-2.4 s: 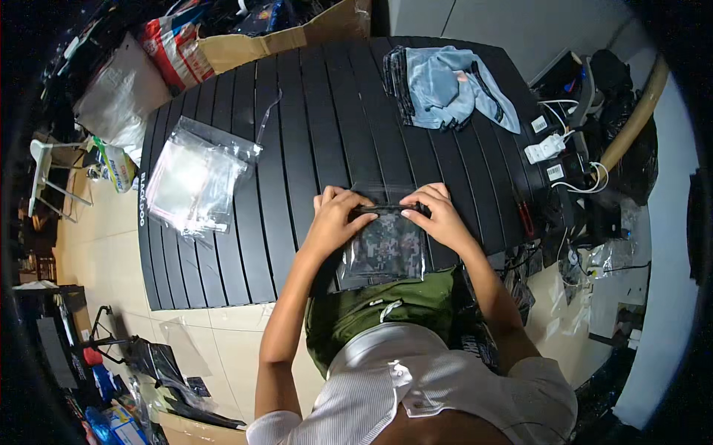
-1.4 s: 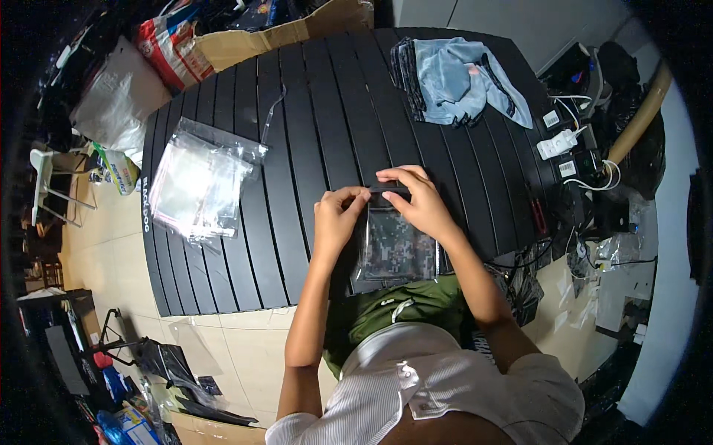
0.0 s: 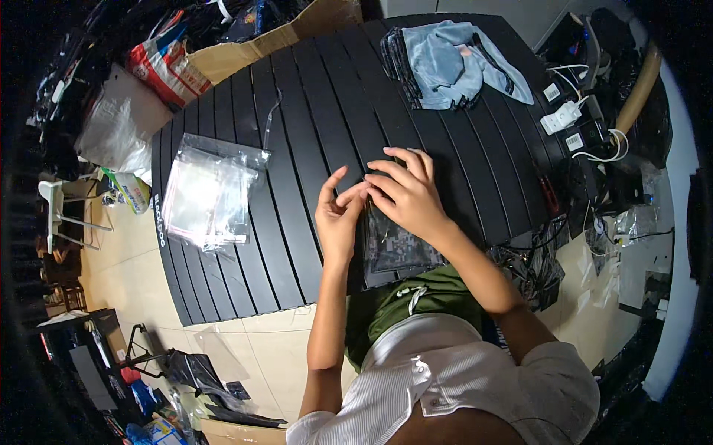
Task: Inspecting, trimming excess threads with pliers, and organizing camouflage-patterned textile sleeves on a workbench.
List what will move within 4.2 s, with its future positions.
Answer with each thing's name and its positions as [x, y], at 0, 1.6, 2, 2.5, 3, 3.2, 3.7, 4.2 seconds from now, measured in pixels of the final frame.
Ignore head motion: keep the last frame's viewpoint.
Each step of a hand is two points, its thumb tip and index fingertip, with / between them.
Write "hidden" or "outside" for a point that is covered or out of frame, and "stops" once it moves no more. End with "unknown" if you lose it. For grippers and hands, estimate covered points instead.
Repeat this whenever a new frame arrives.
dark camouflage sleeve in clear bag: [399, 240] [398, 227] [398, 225] stops
thin clear adhesive backing strip: hidden [370, 244] [365, 329] hidden hidden hidden hidden hidden
left hand: [361, 192]/[343, 169] [374, 247]/[376, 239] [339, 323]/[340, 321] [334, 293]/[316, 297] [328, 298]/[328, 304] [320, 295]/[320, 309] [324, 280]/[337, 286] [348, 180]/[349, 185]
right hand: [375, 190]/[375, 180] [375, 242]/[368, 233] [360, 267]/[345, 257] [416, 200]/[406, 191] [455, 168]/[454, 154] [453, 174]/[455, 163] [420, 169]/[426, 166] [417, 161]/[418, 162]

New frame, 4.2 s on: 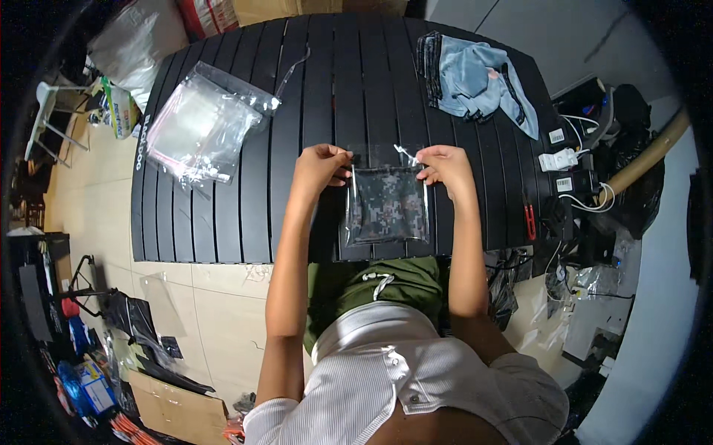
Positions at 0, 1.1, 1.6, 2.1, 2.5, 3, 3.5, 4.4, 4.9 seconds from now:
dark camouflage sleeve in clear bag: [387, 202] [390, 196] [389, 199] [389, 200] [387, 202] [386, 200] [391, 193] [404, 169] [402, 166]
left hand: [349, 151]/[348, 156] [342, 151]/[342, 152] [341, 165]/[341, 162] [342, 178]/[343, 171] [335, 184]/[346, 176] [335, 186]/[340, 180] [353, 169]/[350, 156] [410, 175]/[396, 142] unknown
right hand: [419, 155]/[419, 156] [425, 154]/[420, 152] [427, 168]/[424, 163] [429, 175]/[425, 173] [430, 185]/[425, 178] [439, 194]/[425, 181] [428, 177]/[432, 167] [410, 180]/[406, 151] [409, 181]/[406, 152]

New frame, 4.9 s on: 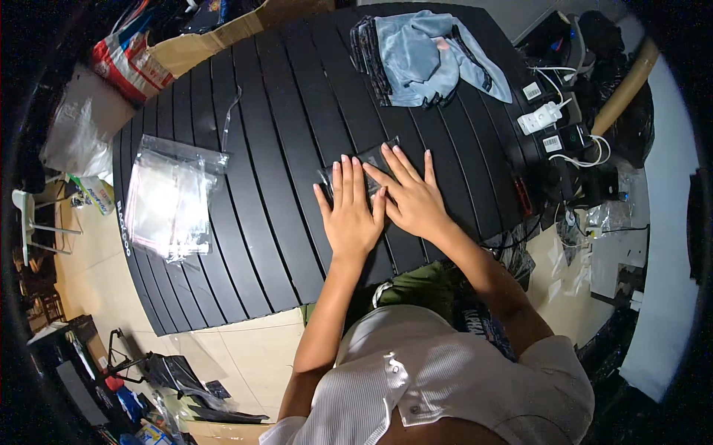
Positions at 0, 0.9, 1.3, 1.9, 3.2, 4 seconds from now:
dark camouflage sleeve in clear bag: [368, 184] [385, 190] [380, 188] [385, 187] [554, 260] hidden
right hand: [381, 193]/[369, 165] [413, 173]/[427, 142] [388, 186]/[389, 157] [398, 170]/[425, 148] [550, 280]/[549, 269] [476, 276]/[472, 278]

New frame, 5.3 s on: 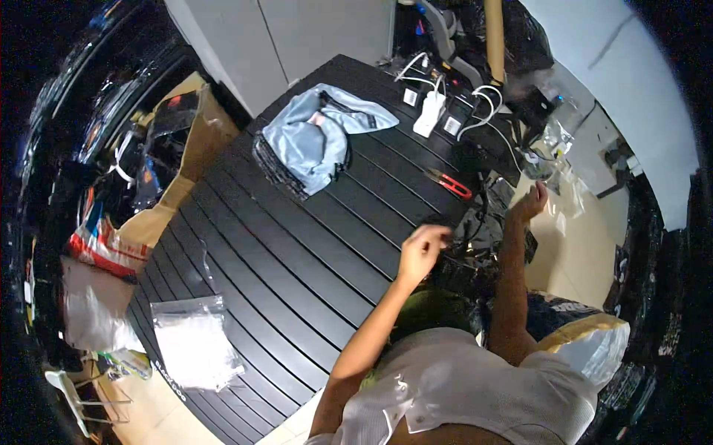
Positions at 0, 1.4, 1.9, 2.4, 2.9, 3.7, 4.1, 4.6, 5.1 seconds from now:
light blue camouflage fabric sleeve: [312, 136] [329, 72] [343, 151] [326, 275] [329, 286] [321, 294] [326, 294] [333, 285] [341, 298]
red thread snips: [450, 184] [450, 184] [450, 184] [450, 184] hidden hidden hidden [435, 193] hidden
left hand: [431, 233]/[436, 230] [349, 180]/[323, 170] [210, 226]/[171, 225] [240, 347]/[217, 328] [296, 384]/[290, 382] [308, 380]/[297, 381] [301, 388]/[298, 388] [283, 391]/[281, 392] [272, 407]/[269, 401]
right hand: [531, 185]/[532, 182] outside outside [387, 101]/[379, 105] [406, 185]/[410, 177] [438, 178]/[435, 162] [446, 174]/[444, 164] [436, 203]/[441, 198] [453, 191]/[459, 190]

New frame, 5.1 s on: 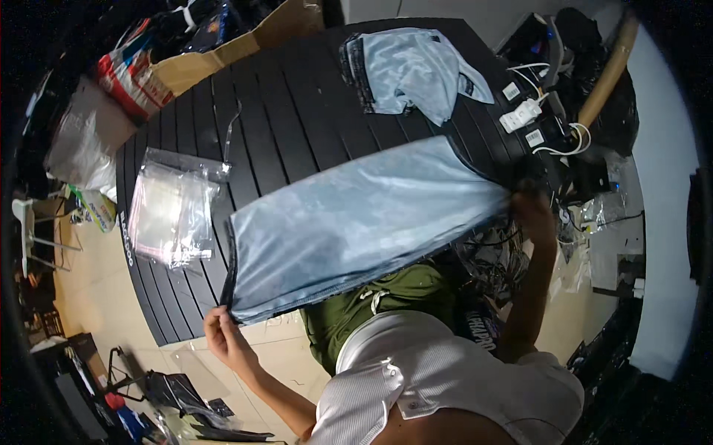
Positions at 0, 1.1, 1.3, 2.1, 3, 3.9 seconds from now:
light blue camouflage fabric sleeve: [362, 228] [358, 237] [354, 239] [348, 237] [349, 236] [342, 239]
red thread snips: hidden [286, 268] [283, 265] [271, 272] [278, 272] [261, 276]
left hand: [223, 312]/[222, 304] [272, 265]/[255, 247] [274, 266]/[254, 245] [276, 269]/[254, 248] [275, 278]/[265, 258] [273, 273]/[253, 253]
right hand: [513, 191]/[516, 194] [304, 271]/[312, 253] [301, 265]/[308, 251] [291, 269]/[301, 258] [297, 272]/[308, 256] [281, 275]/[303, 269]

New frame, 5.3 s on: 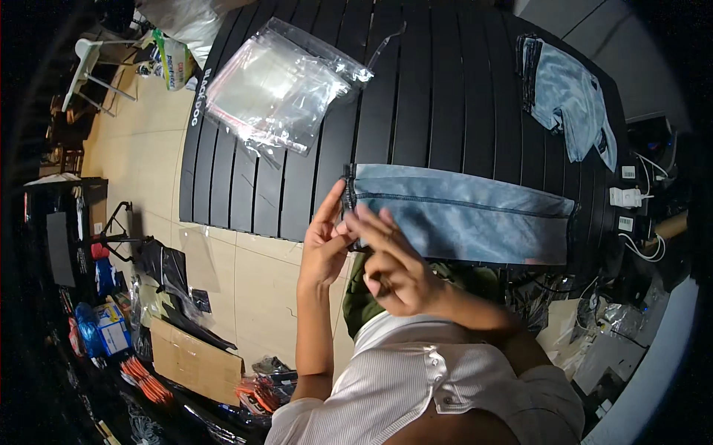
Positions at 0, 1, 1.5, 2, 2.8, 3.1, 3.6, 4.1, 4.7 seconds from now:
light blue camouflage fabric sleeve: [462, 215] [469, 220] [461, 221] [468, 222] [466, 211] [474, 172] [492, 182] [499, 190] [490, 193]
red thread snips: hidden hidden hidden [610, 248] [594, 235] [588, 208] [587, 217] [598, 215] hidden
left hand: [351, 240]/[342, 185] [339, 195]/[342, 183] [329, 211]/[334, 200] [327, 215]/[326, 178] [340, 207]/[329, 159] [354, 142]/[349, 117] [354, 201]/[359, 173] [343, 151]/[339, 123] [333, 159]/[334, 158]
right hand: [367, 277]/[369, 266] [567, 220]/[571, 233] [562, 230]/[568, 237] [617, 226]/[618, 222] [589, 216]/[600, 220] [585, 182]/[593, 195] [574, 223]/[585, 228] [585, 198]/[595, 207] [606, 231]/[610, 226]

